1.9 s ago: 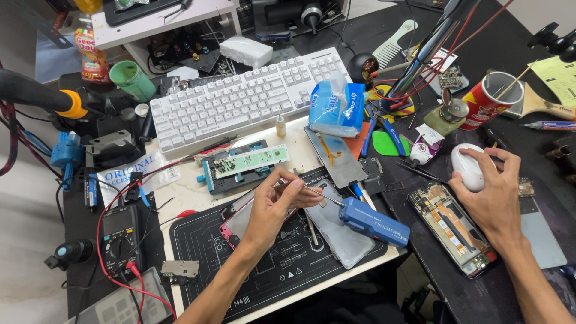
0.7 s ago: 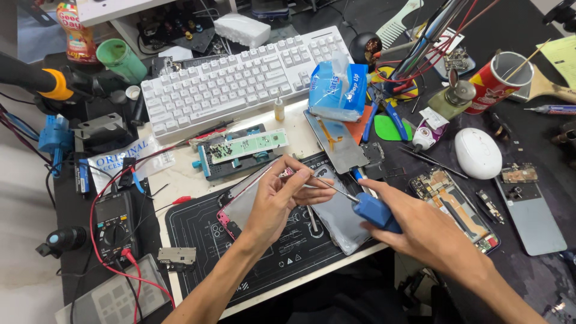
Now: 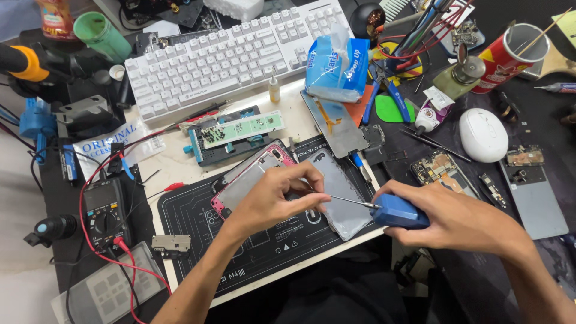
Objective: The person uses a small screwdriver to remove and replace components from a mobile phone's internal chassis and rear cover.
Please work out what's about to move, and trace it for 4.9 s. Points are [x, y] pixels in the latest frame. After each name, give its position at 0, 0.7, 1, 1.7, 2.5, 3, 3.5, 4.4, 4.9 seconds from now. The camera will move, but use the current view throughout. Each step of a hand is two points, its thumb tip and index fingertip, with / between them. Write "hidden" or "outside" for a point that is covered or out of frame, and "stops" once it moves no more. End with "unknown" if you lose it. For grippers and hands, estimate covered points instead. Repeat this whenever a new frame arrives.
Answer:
blue electric screwdriver tool: [401, 212] [413, 206] [416, 201] [425, 197] [478, 179] [482, 186] [444, 212] [431, 215] [436, 216]
left hand: [324, 200]/[320, 196] [328, 201]/[320, 197] [329, 199]/[322, 195] [318, 206]/[311, 204] [376, 186]/[364, 175] [391, 174]/[378, 153] [363, 202]/[358, 195] [342, 217]/[337, 207] [341, 222]/[336, 212]
right hand: [389, 237]/[383, 204] [402, 232]/[385, 202] [411, 228]/[391, 194] [431, 219]/[407, 180] [459, 199]/[452, 166] [457, 211]/[450, 168] [433, 231]/[406, 207] [425, 235]/[399, 202] [434, 238]/[409, 205]

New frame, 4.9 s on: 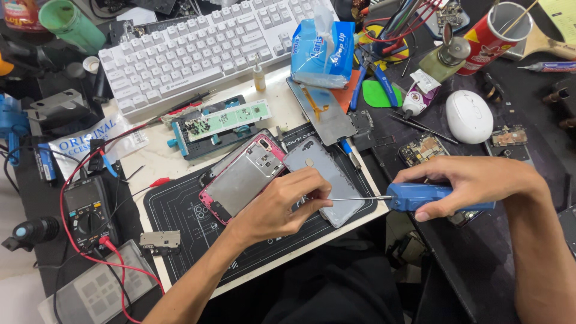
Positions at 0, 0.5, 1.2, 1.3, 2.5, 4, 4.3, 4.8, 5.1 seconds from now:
blue electric screwdriver tool: [422, 197] [423, 201] [416, 194] [415, 194] [419, 189] [416, 187] [412, 186] [388, 185] [382, 182]
left hand: [328, 207]/[322, 197] [330, 218]/[320, 207] [328, 209]/[322, 194] [329, 208]/[321, 195] [330, 187]/[321, 181] [332, 184]/[323, 178] [325, 183]/[316, 177] [298, 188]/[292, 179] [295, 184]/[288, 175]
right hand: [421, 218]/[395, 187] [425, 222]/[396, 196] [410, 218]/[391, 184] [409, 217]/[392, 185] [403, 214]/[390, 178] [400, 214]/[389, 175] [393, 214]/[380, 177] [381, 211]/[364, 169] [371, 209]/[358, 162]

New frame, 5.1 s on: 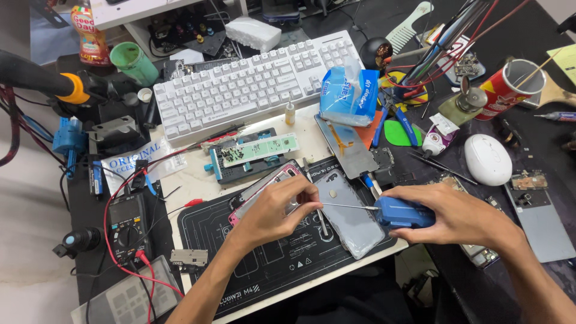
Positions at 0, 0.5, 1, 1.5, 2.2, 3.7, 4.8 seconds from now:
blue electric screwdriver tool: [405, 213] [403, 213] [402, 214] [459, 186] [478, 176] [408, 218] [386, 225]
left hand: [321, 210]/[315, 200] [316, 209]/[311, 200] [314, 211]/[309, 203] [280, 195]/[281, 193] [381, 201]/[392, 199] outside/[145, 311] [274, 237]/[248, 182]
right hand: [393, 239]/[381, 193] [390, 240]/[379, 194] [389, 241]/[377, 193] [443, 215]/[424, 181] [458, 198]/[460, 166] [395, 241]/[392, 210] [374, 248]/[373, 218]

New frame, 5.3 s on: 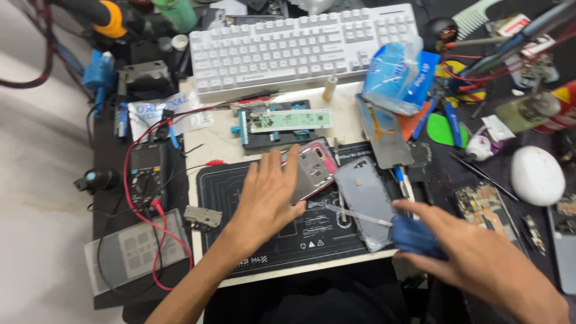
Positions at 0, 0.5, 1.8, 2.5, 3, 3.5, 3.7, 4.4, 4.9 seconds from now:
blue electric screwdriver tool: [418, 238] outside [424, 205] [423, 203] [420, 208] [415, 202] [409, 201] [403, 204] [404, 206]
pink phone chassis frame: [303, 174] [310, 170] [343, 173] [344, 175] [341, 175] [340, 174] [337, 175] [333, 163] [334, 163]
left hand: [303, 206]/[293, 145] [318, 189]/[313, 146] [325, 136]/[364, 144] [338, 149]/[359, 130] [336, 148]/[358, 130] [335, 149]/[353, 128] [331, 146]/[350, 125] [322, 138]/[343, 117] [321, 139]/[339, 116]
right hand: [405, 260]/[400, 202] outside [405, 215]/[416, 181] [400, 213]/[415, 182] [398, 217]/[411, 183] [396, 215]/[408, 179] [390, 213]/[402, 178] [384, 219]/[396, 181] [387, 222]/[398, 182]

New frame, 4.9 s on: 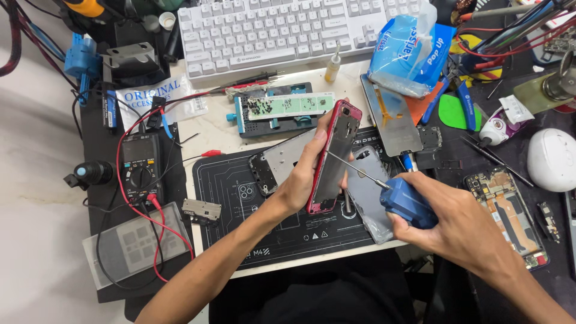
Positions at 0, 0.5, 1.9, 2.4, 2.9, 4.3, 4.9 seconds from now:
blue electric screwdriver tool: [409, 203] [411, 203] [407, 210] [404, 216] [411, 212] [381, 221] [386, 215]
pink phone chassis frame: [334, 157] [334, 160] [333, 159] [333, 157] [337, 163] [336, 165] [344, 172]
left hand: [320, 134]/[340, 106] [321, 135]/[341, 109] [317, 133]/[340, 113] [316, 132]/[348, 133] [321, 138]/[352, 134] [311, 152]/[353, 154] [320, 158]/[359, 154]
right hand: [390, 220]/[403, 177] [391, 218]/[403, 179] [386, 226]/[392, 182] [387, 236]/[391, 190] [389, 229]/[400, 188] [364, 233]/[370, 202] [369, 226]/[378, 197]

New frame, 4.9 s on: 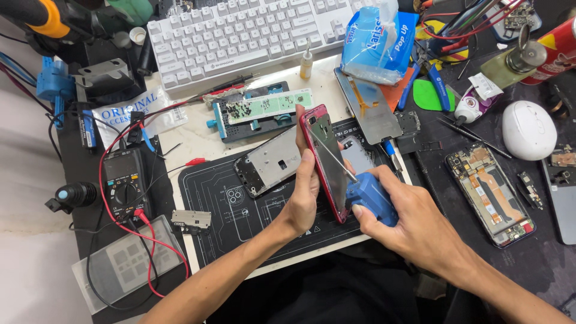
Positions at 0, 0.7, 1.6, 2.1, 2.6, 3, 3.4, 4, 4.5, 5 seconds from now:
blue electric screwdriver tool: [372, 200] [372, 200] [438, 185] [431, 193] [431, 200] [395, 224] [430, 199] [415, 202] stops
pink phone chassis frame: [328, 163] [328, 165] [331, 176] [311, 200] [355, 154] [333, 138] [310, 127] [307, 129] stops
left hand: [302, 152]/[341, 144] [300, 155]/[318, 126] [318, 142]/[349, 120] [324, 163]/[346, 191] [277, 120]/[347, 142] [331, 141]/[355, 131] [297, 106]/[333, 124] [287, 109]/[332, 123] stops
right hand: [356, 212]/[363, 184] [356, 213]/[359, 182] [414, 201]/[420, 164] [421, 206]/[404, 175] [425, 191]/[394, 172] [397, 215]/[358, 201] [414, 215]/[412, 174] [404, 220]/[403, 176] [406, 222]/[401, 181] [400, 225]/[397, 183]

